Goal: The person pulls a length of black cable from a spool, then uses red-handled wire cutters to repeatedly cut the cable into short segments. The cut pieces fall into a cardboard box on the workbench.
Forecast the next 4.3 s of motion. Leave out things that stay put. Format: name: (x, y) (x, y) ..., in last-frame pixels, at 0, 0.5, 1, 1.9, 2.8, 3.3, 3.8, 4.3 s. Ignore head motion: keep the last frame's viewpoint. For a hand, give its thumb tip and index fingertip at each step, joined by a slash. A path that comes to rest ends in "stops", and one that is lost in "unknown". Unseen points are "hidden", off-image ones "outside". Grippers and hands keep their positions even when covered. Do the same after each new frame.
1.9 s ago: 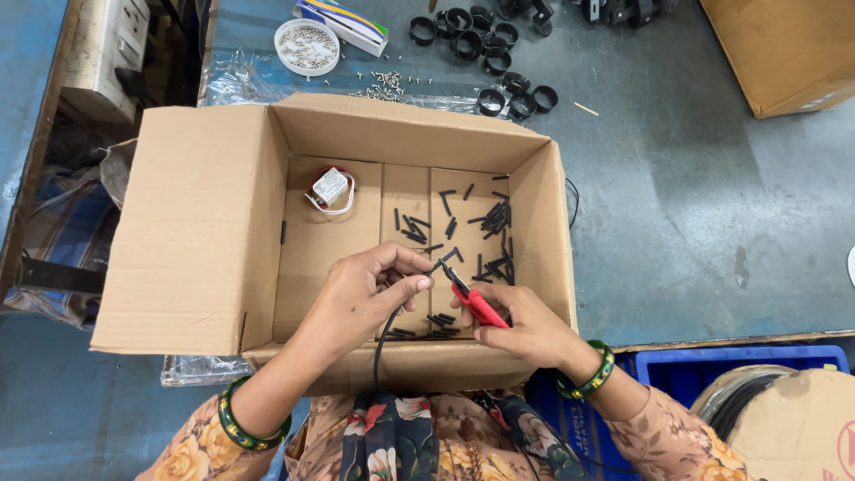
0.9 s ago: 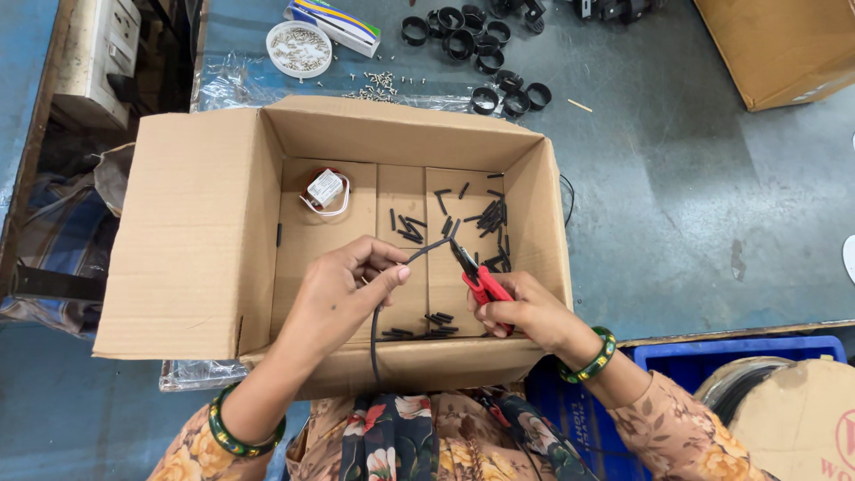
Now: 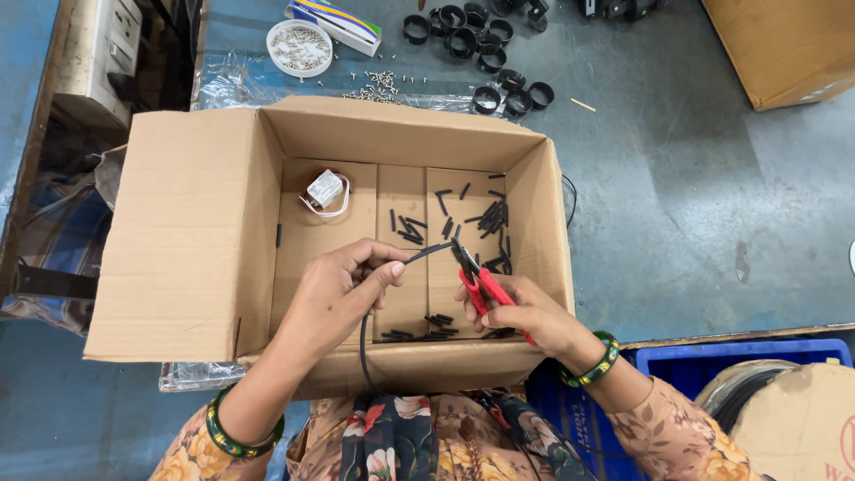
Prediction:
long black cable: (366, 315) (363, 319) (367, 319) (367, 332) (388, 313) stops
left hand: (398, 269)/(404, 260) (398, 270)/(403, 259) (400, 269)/(412, 253) (413, 278)/(422, 265) (409, 282)/(413, 272) stops

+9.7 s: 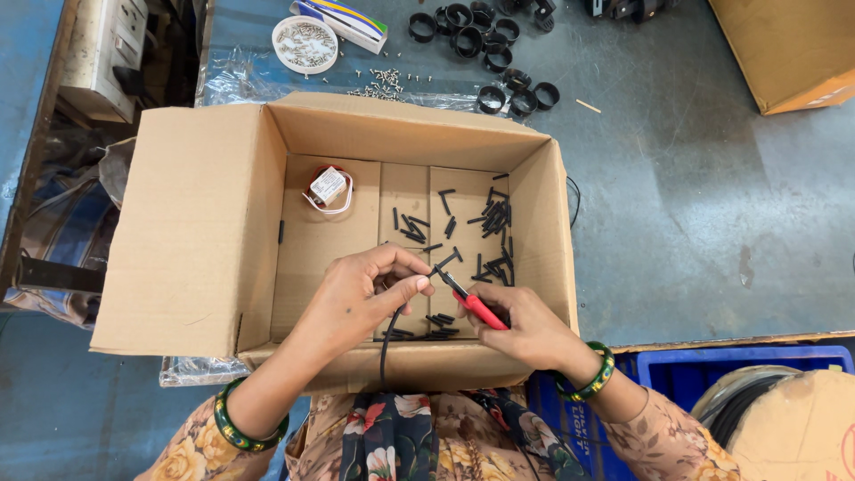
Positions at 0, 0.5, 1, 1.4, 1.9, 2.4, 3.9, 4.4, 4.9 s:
red-handled wire cutters: (473, 303) (488, 277) (480, 282) (482, 282) (483, 284) (483, 285) (473, 295) (475, 295) (488, 278)
left hand: (422, 283)/(425, 276) (418, 280)/(416, 268) (412, 275)/(415, 265) (417, 281)/(422, 270) (415, 277)/(421, 268) (412, 275)/(419, 264) (419, 275)/(425, 265) (421, 276)/(426, 267) (414, 278)/(411, 263)
right hand: (480, 331)/(467, 318) (489, 309)/(478, 307) (488, 320)/(462, 298) (486, 319)/(462, 297) (487, 322)/(464, 296) (489, 322)/(464, 291) (483, 334)/(458, 304) (480, 329)/(467, 313) (487, 314)/(484, 310)

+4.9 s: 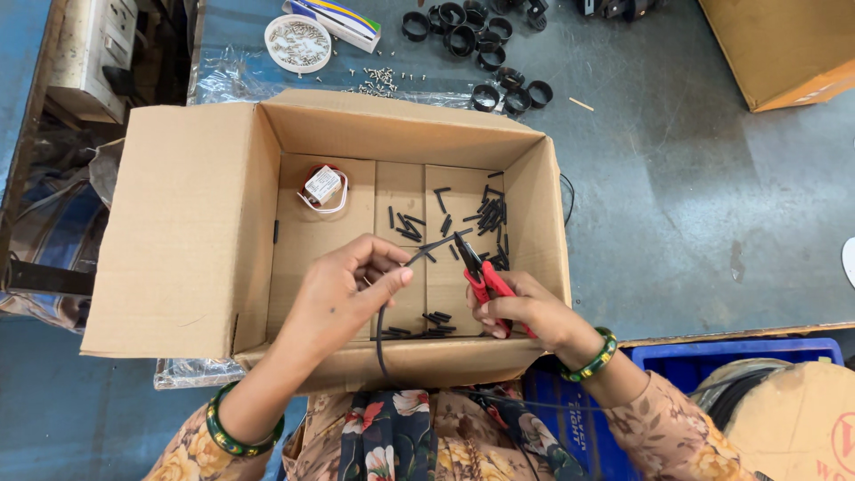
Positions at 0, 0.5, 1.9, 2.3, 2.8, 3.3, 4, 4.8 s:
red-handled wire cutters: (484, 277) (473, 283) (477, 287) (470, 289) (469, 295) (470, 296) (477, 281) (475, 284)
left hand: (409, 277)/(407, 262) (410, 274)/(409, 261) (415, 279)/(415, 268) (414, 274)/(414, 262) (419, 277)/(419, 265) (422, 279)/(422, 266) (415, 276)/(418, 258) (419, 279)/(426, 257)
right hand: (482, 312)/(479, 309) (481, 323)/(455, 298) (479, 320)/(469, 310) (478, 326)/(461, 309) (477, 333)/(451, 305) (474, 327)/(464, 314) (481, 321)/(467, 307) (483, 326)/(455, 295)

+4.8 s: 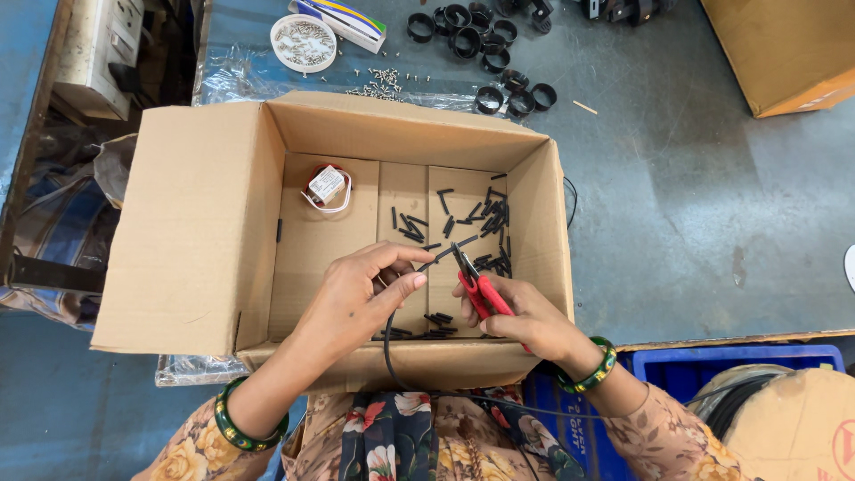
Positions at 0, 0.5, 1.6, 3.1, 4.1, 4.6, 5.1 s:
right hand: (487, 327)/(459, 296) (487, 326)/(459, 297) (483, 321)/(475, 311) (478, 332)/(457, 309) (482, 315)/(474, 310) (484, 323)/(458, 300) (483, 323)/(456, 299)

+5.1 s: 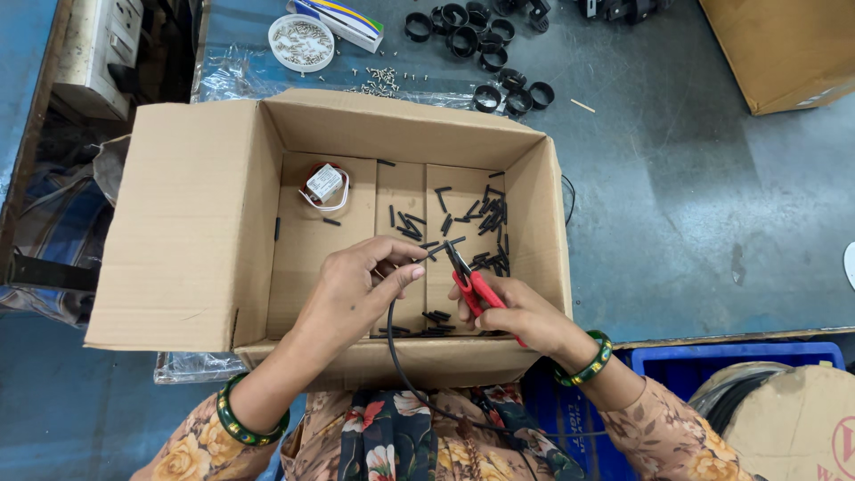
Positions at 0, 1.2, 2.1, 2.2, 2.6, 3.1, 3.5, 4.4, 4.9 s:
red-handled wire cutters: (470, 282) (468, 289) (479, 280) (477, 278) (471, 282) (470, 284) (471, 286) (468, 300) (467, 305)
long black cable: (390, 315) (399, 317) (410, 318) (403, 315) (405, 315) (409, 318) stops
right hand: (481, 320)/(454, 297) (481, 330)/(453, 302) (480, 316)/(470, 307) (480, 316)/(471, 309) (483, 323)/(458, 299) (480, 326)/(452, 298) (479, 323)/(458, 304) (479, 333)/(454, 304) (477, 337)/(455, 304)

